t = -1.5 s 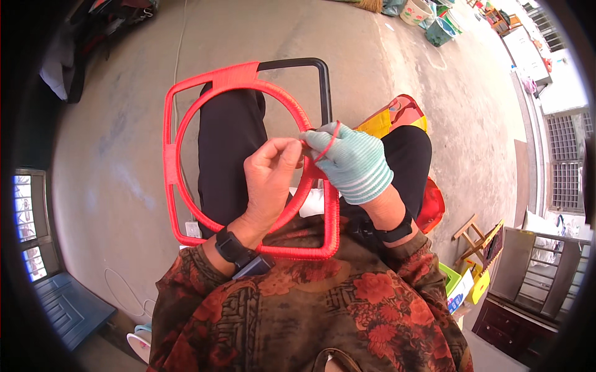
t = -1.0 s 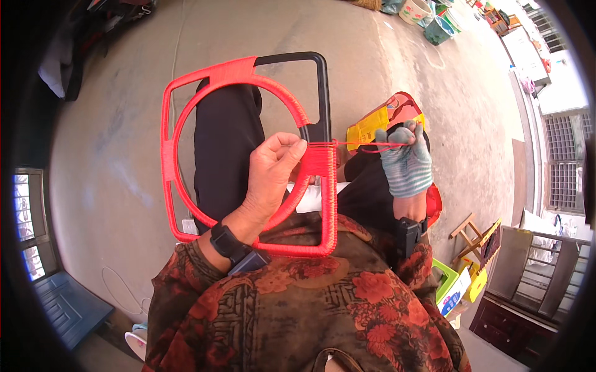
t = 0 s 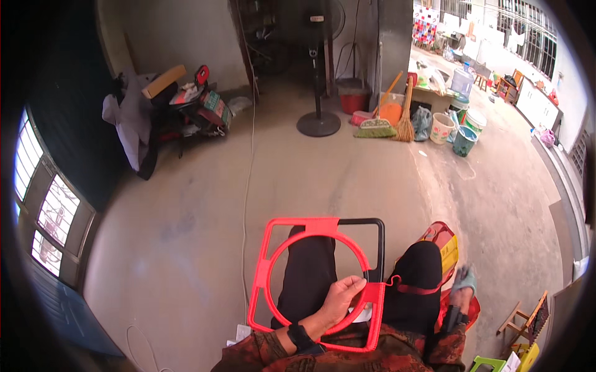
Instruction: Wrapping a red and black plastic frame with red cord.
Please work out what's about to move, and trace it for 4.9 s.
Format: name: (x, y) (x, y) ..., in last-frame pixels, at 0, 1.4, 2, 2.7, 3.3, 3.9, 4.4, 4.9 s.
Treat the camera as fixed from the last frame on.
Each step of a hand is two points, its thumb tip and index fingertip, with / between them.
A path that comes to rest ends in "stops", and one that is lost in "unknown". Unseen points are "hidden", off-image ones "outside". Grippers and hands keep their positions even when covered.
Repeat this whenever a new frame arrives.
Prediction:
red and black plastic frame: (318, 281) (316, 276) (325, 278) (330, 274) (325, 274) (320, 275) stops
red cord: (410, 287) (408, 290) (379, 299) (386, 298) (389, 298) (379, 276) (379, 281) (411, 264)
left hand: (363, 281)/(367, 286) (348, 272)/(353, 275) (342, 267)/(355, 280) (344, 268)/(356, 277) (349, 270)/(353, 276) (353, 272)/(357, 277) (356, 274)/(359, 282) (354, 270)/(362, 276)
right hand: (472, 266)/(470, 266) (473, 294)/(466, 285) (471, 311)/(470, 309) (464, 255)/(459, 256) (465, 244)/(461, 244) (381, 277)/(376, 275) (378, 279)/(380, 284) (443, 235)/(441, 232)

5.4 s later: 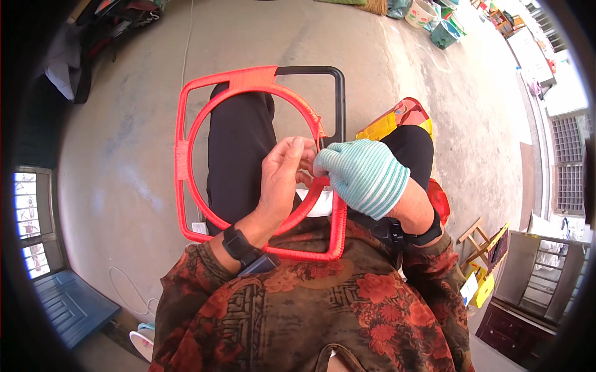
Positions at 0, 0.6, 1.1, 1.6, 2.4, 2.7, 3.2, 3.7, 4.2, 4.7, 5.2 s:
red cord: (319, 138) (313, 154) (322, 132) (329, 143) (382, 149) (375, 123) (355, 133) (349, 130) (354, 138) (334, 146) (349, 137)
left hand: (299, 145)/(312, 143) (318, 165)/(323, 135) (293, 143)/(304, 149) (313, 165)/(324, 176) (318, 153)/(316, 152) (308, 144)/(313, 151) (322, 157)/(331, 155) (321, 157)/(320, 154) (305, 150)/(303, 161) (318, 148)/(314, 146) (308, 144)/(305, 136)
right hand: (330, 176)/(326, 170) (330, 179)/(324, 178) (361, 146)/(352, 140) (316, 168)/(312, 160) (405, 138)/(390, 160) (412, 122)/(401, 115) (325, 148)/(324, 142) (335, 138)/(330, 134) (360, 127)/(355, 127) (327, 148)/(323, 131) (354, 131)/(346, 128)

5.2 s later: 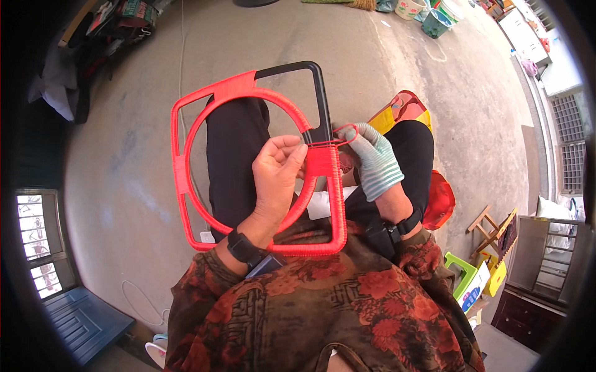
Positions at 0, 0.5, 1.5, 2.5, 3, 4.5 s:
red cord: (343, 139) (352, 145) (343, 161) (323, 153) (311, 152) (322, 140)
left hand: (303, 148)/(300, 141) (305, 146)/(313, 155) (308, 153)/(313, 164) (312, 163)/(315, 169) (310, 158)/(305, 145) (305, 152)/(311, 148)
right hand: (347, 131)/(340, 130) (391, 116)/(383, 123) (347, 173)/(345, 178) (335, 150)/(335, 144) (322, 156)/(322, 150) (325, 154)/(322, 149)

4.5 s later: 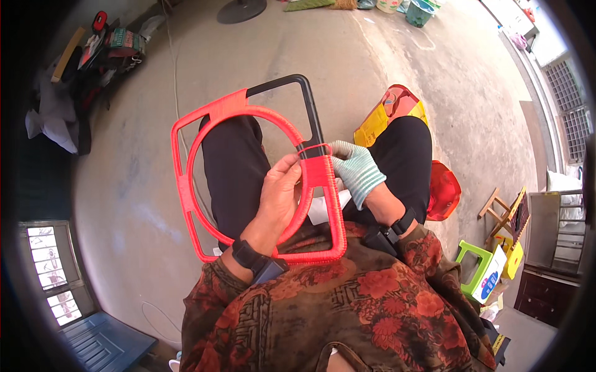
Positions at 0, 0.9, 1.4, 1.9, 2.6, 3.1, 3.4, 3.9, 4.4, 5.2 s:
red cord: (315, 147) (307, 146) (307, 148) (313, 150) (314, 148) (318, 153) (334, 156) (326, 153) (338, 164) (329, 178)
left hand: (299, 161)/(305, 156) (294, 156)/(307, 153) (301, 158)/(312, 151) (302, 157)/(313, 154) (307, 157)/(322, 154) (316, 158)/(327, 155) (320, 159)/(327, 156) (326, 161)/(325, 161) (327, 165)/(326, 164) (310, 174)/(316, 181)
right hand: (319, 160)/(316, 155) (324, 147)/(325, 125) (322, 151)/(326, 131) (324, 148)/(329, 143) (335, 157)/(333, 144) (344, 152)/(339, 147) (349, 145)/(353, 139) (340, 155)/(340, 154) (344, 171)/(339, 171) (332, 173)/(338, 180)

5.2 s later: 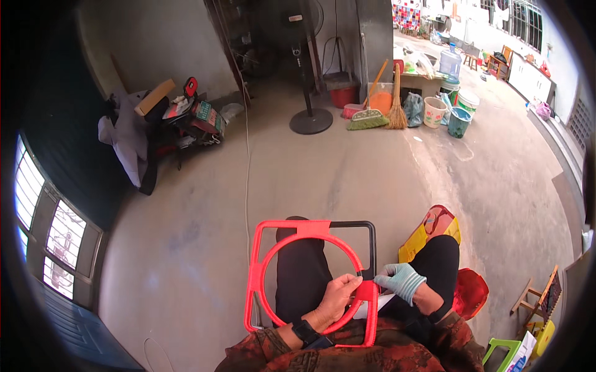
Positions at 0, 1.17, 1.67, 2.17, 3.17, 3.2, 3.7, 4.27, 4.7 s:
red and black plastic frame: (312, 281) (300, 278) (295, 276) (301, 274) stops
red cord: (372, 282) (367, 267) (362, 262) (367, 262) stops
left hand: (359, 277)/(363, 284) (370, 265)/(376, 272) (356, 260)/(360, 266) (363, 261)/(365, 266) stops

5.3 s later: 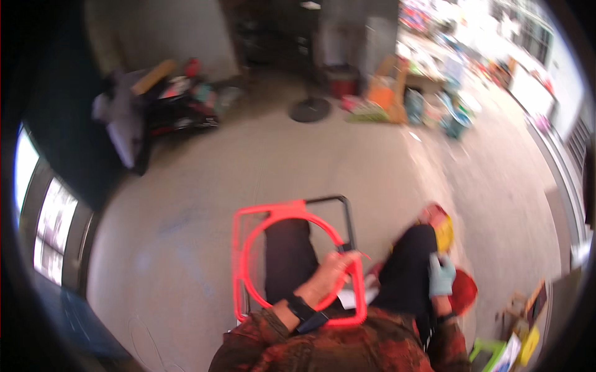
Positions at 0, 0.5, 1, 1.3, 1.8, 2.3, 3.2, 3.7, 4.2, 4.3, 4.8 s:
red and black plastic frame: (296, 262) (308, 259) (307, 258) (306, 258) (314, 255) (313, 251) (309, 249) (310, 249) (309, 245) stops
red cord: (364, 256) (350, 249) (340, 249) (335, 249) (335, 247) (335, 248) (329, 250) (330, 249) (331, 250) (343, 251) (336, 251)
yellow and red tote bag: (436, 225) (436, 225) (436, 225) (436, 225) (447, 222) (454, 201) (437, 217) (449, 203) (425, 210) (425, 215) (421, 208)
left hand: (355, 253)/(357, 265) (343, 246)/(344, 254) (333, 243)/(336, 250) (330, 243)/(332, 249) (330, 241)/(332, 247) (329, 242)/(331, 249) (323, 242)/(326, 249) (325, 241)/(328, 248) (327, 243)/(328, 248) (337, 247)/(337, 252) (331, 247)/(329, 250)
right hand: (432, 256)/(432, 261) (407, 296)/(406, 300) (411, 285)/(412, 275) (419, 265)/(424, 253) (405, 277)/(405, 274) (425, 249)/(426, 253) (412, 274)/(413, 273) (425, 257)/(426, 255) (398, 258)/(398, 256) (404, 264)/(406, 260) (399, 257)/(403, 254)

